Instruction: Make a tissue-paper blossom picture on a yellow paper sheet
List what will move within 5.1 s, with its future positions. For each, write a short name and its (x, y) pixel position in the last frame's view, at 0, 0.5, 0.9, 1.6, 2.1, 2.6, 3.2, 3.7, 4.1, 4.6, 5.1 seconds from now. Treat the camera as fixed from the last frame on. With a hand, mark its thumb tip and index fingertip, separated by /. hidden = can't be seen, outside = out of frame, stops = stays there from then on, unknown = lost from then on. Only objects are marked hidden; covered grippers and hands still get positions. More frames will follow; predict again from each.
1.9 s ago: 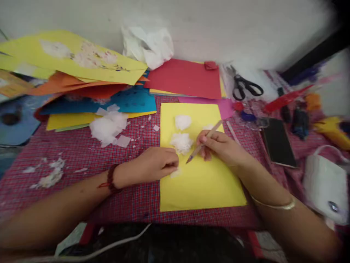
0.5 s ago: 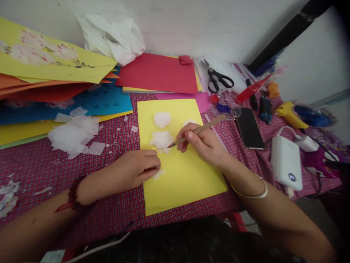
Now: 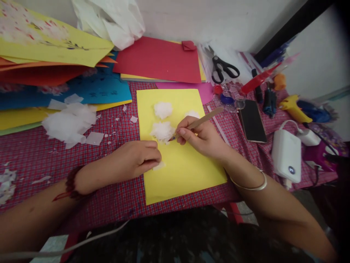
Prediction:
wooden-handled pointed craft tool: (196, 123) (189, 147) (183, 174) (185, 165) (197, 164) (198, 150) (179, 168) (184, 166) (201, 127) (197, 131) (197, 132)
small white tissue scrap: hidden hidden hidden hidden hidden hidden hidden hidden (150, 140) (114, 109) (64, 99)
left hand: (159, 161)/(155, 168) (158, 161)/(155, 167) (157, 163)/(159, 168) (157, 159)/(158, 163) (161, 154)/(163, 154) (162, 164)/(163, 166) (161, 173)/(166, 172) (156, 152)/(163, 150) (146, 135)/(147, 141) (107, 108)/(104, 114) (55, 92)/(46, 114)
right hand: (177, 130)/(178, 135) (171, 145)/(172, 150) (177, 159)/(169, 159) (176, 157)/(170, 153) (184, 156)/(176, 155) (182, 149)/(175, 149) (170, 157)/(166, 153) (173, 159)/(168, 155) (192, 125)/(187, 137) (187, 129)/(184, 140) (186, 131)/(183, 139)

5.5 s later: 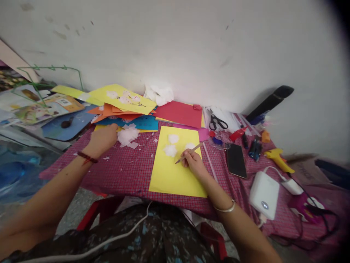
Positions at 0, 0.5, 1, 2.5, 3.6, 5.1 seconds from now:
wooden-handled pointed craft tool: (188, 153) (188, 154) (185, 151) (183, 152) stops
left hand: (115, 128)/(116, 133) (142, 182)/(145, 179) (155, 184)/(162, 177) (153, 186)/(160, 181) (133, 148)/(131, 152) (165, 148)/(168, 144)
right hand: (183, 150)/(182, 156) (183, 151)/(182, 157) (180, 147)/(177, 149) (178, 148)/(179, 154) (176, 153)/(177, 162) (176, 154)/(177, 161)

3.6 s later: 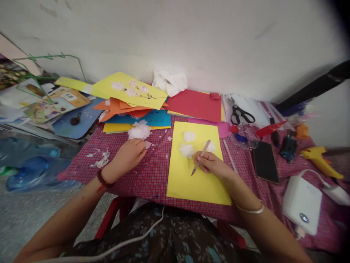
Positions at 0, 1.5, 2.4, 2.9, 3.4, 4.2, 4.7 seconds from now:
wooden-handled pointed craft tool: (201, 157) (202, 157) (202, 157) (201, 157) (201, 158) (230, 142) (239, 140)
left hand: (146, 149)/(144, 153) (180, 146)/(183, 142) (191, 153)/(196, 146) (193, 159)/(196, 156) (196, 162)/(198, 154) (187, 133)/(190, 132) (195, 138)/(190, 140)
right hand: (196, 156)/(195, 164) (196, 158)/(196, 164) (196, 158)/(195, 164) (195, 158)/(197, 164) (196, 158)/(196, 164) (228, 135)/(222, 141) (236, 132)/(230, 139)

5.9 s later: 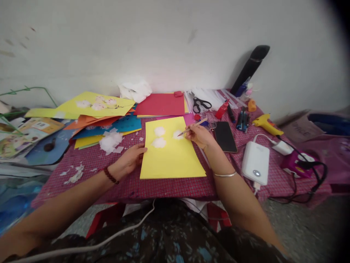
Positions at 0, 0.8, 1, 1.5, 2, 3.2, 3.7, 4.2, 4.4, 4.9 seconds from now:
wooden-handled pointed craft tool: (192, 127) (180, 132) (172, 133) (154, 132) (155, 134) (158, 133) (154, 134) (152, 138) (154, 138) (170, 132)
yellow paper sheet with three tissue blossoms: (170, 147) (159, 152) (160, 152) (159, 152) (160, 152) (162, 153) stops
left hand: (149, 152)/(150, 148) (143, 143)/(137, 150) (143, 144)/(138, 151) (144, 144)/(141, 151) (144, 145)/(141, 151) (143, 146)/(141, 151) (143, 146)/(141, 151) (143, 145)/(142, 151) (143, 146)/(141, 151) (143, 148)/(141, 154)
right hand: (186, 126)/(186, 130) (174, 131)/(175, 137) (165, 132)/(166, 137) (146, 133)/(148, 138) (149, 136)/(151, 141) (153, 135)/(154, 141) (147, 135)/(150, 142) (146, 140)/(151, 142) (147, 140)/(149, 143) (163, 131)/(167, 137)

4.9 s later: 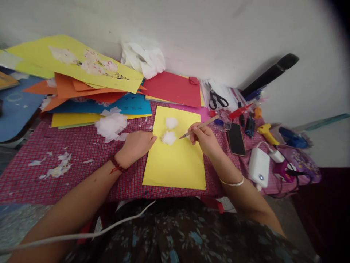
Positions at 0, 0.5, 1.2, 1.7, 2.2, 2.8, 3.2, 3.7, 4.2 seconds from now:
wooden-handled pointed craft tool: (199, 127) (197, 146) (216, 134) (222, 125) (225, 118) (185, 111) stops
left hand: (155, 138)/(149, 144) (178, 146)/(182, 135) (161, 123)/(159, 113) (159, 133)/(158, 131) (159, 133)/(154, 142) (159, 134)/(154, 142) (157, 134)/(151, 144) (163, 182)/(167, 172) (166, 183)/(169, 175)
right hand: (192, 125)/(190, 131) (192, 149)/(193, 153) (212, 134)/(204, 137) (216, 120)/(213, 124) (212, 115)/(208, 117) (214, 158)/(206, 153) (226, 189)/(219, 184) (224, 172)/(219, 167) (215, 173)/(211, 164)

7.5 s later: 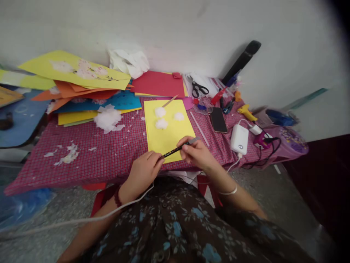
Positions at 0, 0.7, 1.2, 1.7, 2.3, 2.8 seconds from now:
black pen with grey end: (179, 148) (179, 154) (177, 142) (175, 142) (243, 124) (197, 114)
left hand: (162, 159)/(161, 162) (167, 165)/(163, 172) (165, 155)/(162, 164) (164, 158)/(159, 167) (168, 170)/(159, 182) (155, 131)/(151, 137)
right hand: (181, 146)/(178, 147) (175, 149)/(172, 158) (175, 137)/(171, 145) (172, 138)/(169, 147) (242, 119)/(233, 132) (196, 108)/(191, 114)

